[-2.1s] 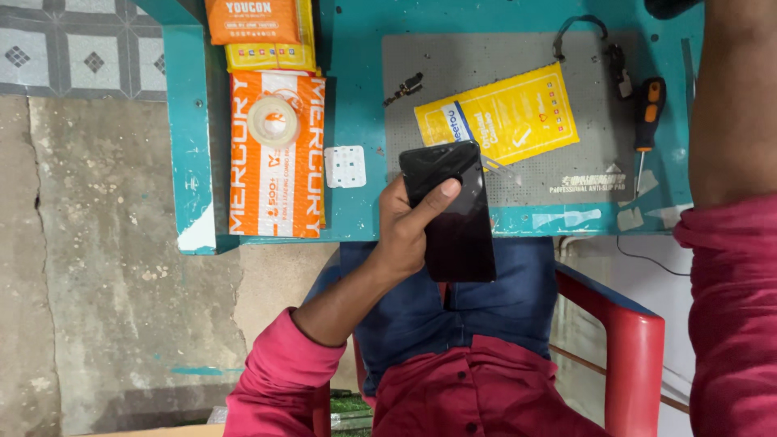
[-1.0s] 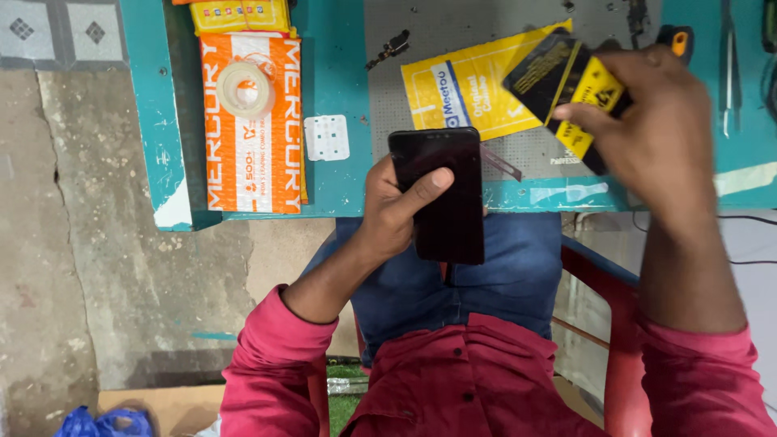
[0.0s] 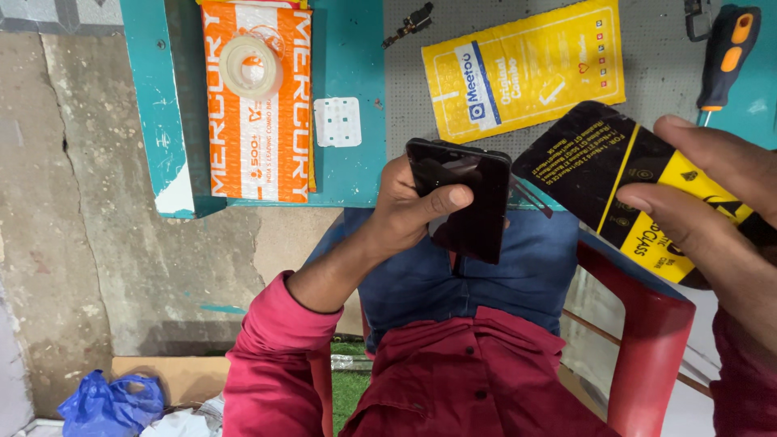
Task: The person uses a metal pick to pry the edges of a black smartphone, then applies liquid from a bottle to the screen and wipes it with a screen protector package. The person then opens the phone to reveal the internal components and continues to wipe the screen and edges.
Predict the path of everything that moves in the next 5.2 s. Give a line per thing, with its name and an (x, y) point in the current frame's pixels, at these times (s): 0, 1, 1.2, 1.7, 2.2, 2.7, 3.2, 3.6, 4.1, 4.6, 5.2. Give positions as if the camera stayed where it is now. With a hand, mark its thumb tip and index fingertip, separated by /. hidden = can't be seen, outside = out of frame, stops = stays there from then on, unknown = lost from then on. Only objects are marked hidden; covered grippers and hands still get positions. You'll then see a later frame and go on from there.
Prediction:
black and yellow tempered glass card: (641, 194) (568, 175) (642, 218) (648, 195) (641, 151) (637, 163) (642, 172) (643, 191) (627, 185) (630, 209) (637, 230)
left hand: (462, 195)/(484, 170) (481, 197)/(483, 173) (483, 196)/(483, 174) (482, 189)/(484, 164) (464, 159)/(476, 139) (460, 157)/(475, 130) (469, 163)/(476, 139) (469, 168)/(478, 138) (460, 163)/(471, 139) (468, 171)/(484, 144) (471, 182)/(480, 152)
right hand: (644, 207)/(657, 151) (570, 197)/(563, 163) (565, 168)/(544, 134) (558, 158)/(556, 137) (646, 42)/(592, 66) (626, 145)/(605, 125) (598, 172)/(601, 159) (604, 177)/(622, 177) (594, 200)/(616, 190) (592, 171)/(605, 177) (595, 192)/(643, 214)

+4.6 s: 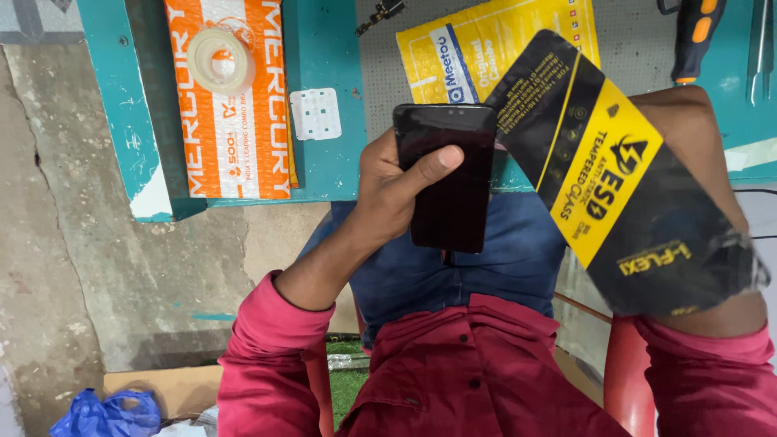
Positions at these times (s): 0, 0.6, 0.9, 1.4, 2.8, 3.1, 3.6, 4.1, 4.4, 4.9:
black smartphone: (448, 176) (454, 182) (448, 180) (421, 167) (402, 180) (398, 177) (400, 181) (400, 188) (430, 181) (446, 160)
black and yellow tempered glass card: (617, 182) (624, 202) (617, 180) (590, 147) (480, 174) (480, 170) (485, 172) (501, 179) (567, 155) (600, 114)
left hand: (452, 155)/(467, 126) (457, 165)/(464, 135) (447, 158)/(459, 132) (415, 151)/(433, 130) (387, 158)/(404, 163) (385, 157)/(402, 156) (388, 158)/(403, 158) (388, 165)/(404, 154) (431, 151)/(447, 132) (455, 126)/(467, 103)
right hand: (577, 147)/(590, 151) (581, 166)/(629, 186) (603, 169)/(643, 193) (714, 144)/(710, 155) unknown

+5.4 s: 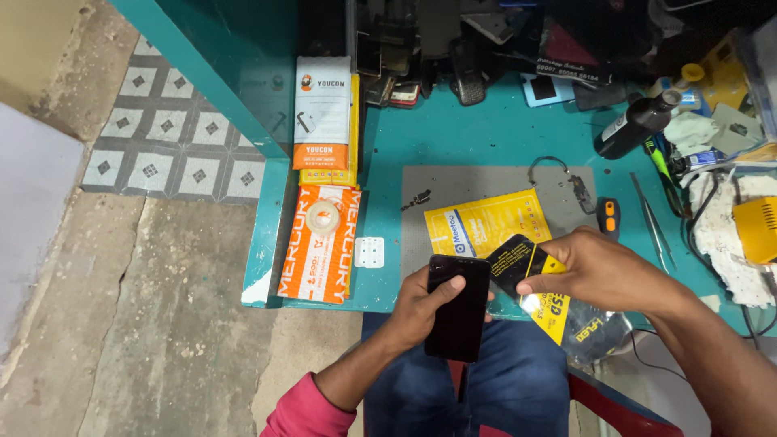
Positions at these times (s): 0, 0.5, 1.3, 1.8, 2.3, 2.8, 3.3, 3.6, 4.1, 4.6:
black smartphone: (458, 308) (455, 293) (458, 293) (457, 289) (455, 282) (445, 271) (443, 270) (443, 266) (430, 257) (436, 258)
black and yellow tempered glass card: (552, 297) (538, 301) (545, 324) (543, 344) (535, 343) (539, 310) (541, 311) (541, 300) (520, 252) (521, 252)
dark bottle with needle tip: (634, 126) (634, 126) hidden hidden hidden hidden hidden hidden (519, 308) (513, 298)
left hand: (457, 277)/(477, 271) (455, 265)/(467, 259) (446, 255)/(464, 256) (444, 253)/(462, 256) (432, 243)/(471, 256) (414, 233)/(460, 245) (408, 231)/(454, 239) (408, 231)/(453, 236) (386, 239)/(431, 234) (394, 239)/(444, 238)
right hand: (519, 290)/(527, 283) (510, 293)/(518, 287) (503, 298)/(518, 287) (495, 321)/(525, 320) (494, 321)/(523, 318) (578, 312)/(562, 298) (562, 335)/(552, 309) (568, 327)/(565, 292) (512, 325)/(526, 277) (508, 328)/(523, 266)

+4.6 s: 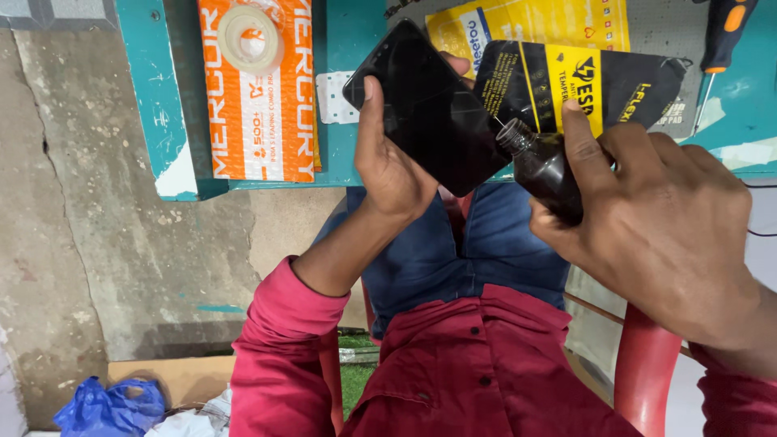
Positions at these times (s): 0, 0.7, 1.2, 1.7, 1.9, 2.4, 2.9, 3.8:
right hand: (533, 208)/(574, 116) (541, 211)/(578, 109) (550, 214)/(578, 106) (552, 213)/(575, 107) (553, 213)/(576, 107) (554, 217)/(578, 109) (555, 215)/(579, 110) (556, 222)/(583, 105)

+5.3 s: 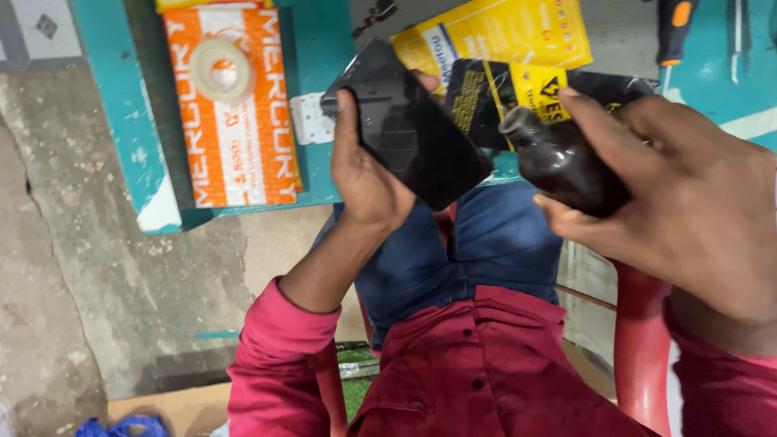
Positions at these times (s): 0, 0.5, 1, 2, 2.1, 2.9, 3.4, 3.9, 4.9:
black smartphone: (410, 125) (411, 134) (417, 133) (425, 150) (422, 148) (417, 145) (410, 142) (406, 140) (387, 123)
black and yellow tempered glass card: (546, 102) (545, 137) (555, 151) (552, 228) (549, 230) (533, 249) (516, 252) (510, 248) (544, 174)
left hand: (335, 94)/(403, 80) (342, 94)/(402, 78) (361, 91)/(428, 88) (373, 93)/(450, 111) (371, 94)/(447, 112) (354, 94)/(436, 104) (344, 93)/(430, 101) (315, 95)/(422, 96) (289, 110)/(391, 83)

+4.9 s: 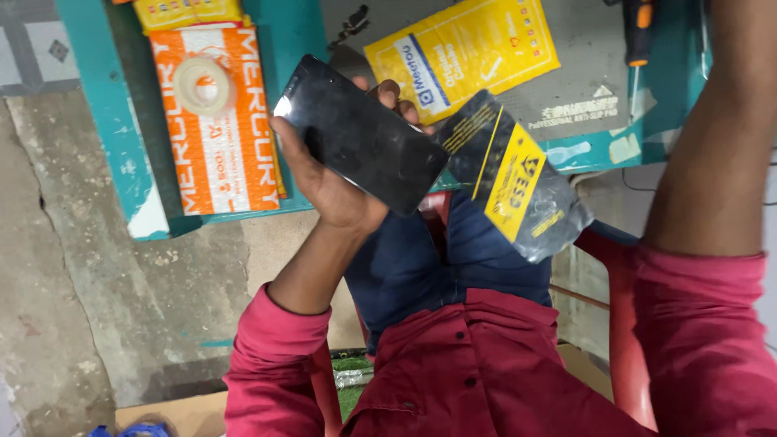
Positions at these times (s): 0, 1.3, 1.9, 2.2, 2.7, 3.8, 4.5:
dark bottle with needle tip: hidden (547, 104) (549, 98) (549, 97) (549, 97) (555, 96) (560, 94)
left hand: (265, 126)/(362, 96) (271, 116)/(355, 90) (270, 116)/(357, 90) (270, 116)/(354, 90) (269, 115)/(354, 91) (273, 114)/(354, 91) (276, 113)/(356, 92)
right hand: (643, 32)/(657, 10) (581, 138)/(532, 96) (599, 130)/(531, 92) (601, 135)/(532, 93) (604, 139)/(535, 95) (604, 145)/(547, 93) (592, 131)/(552, 93)

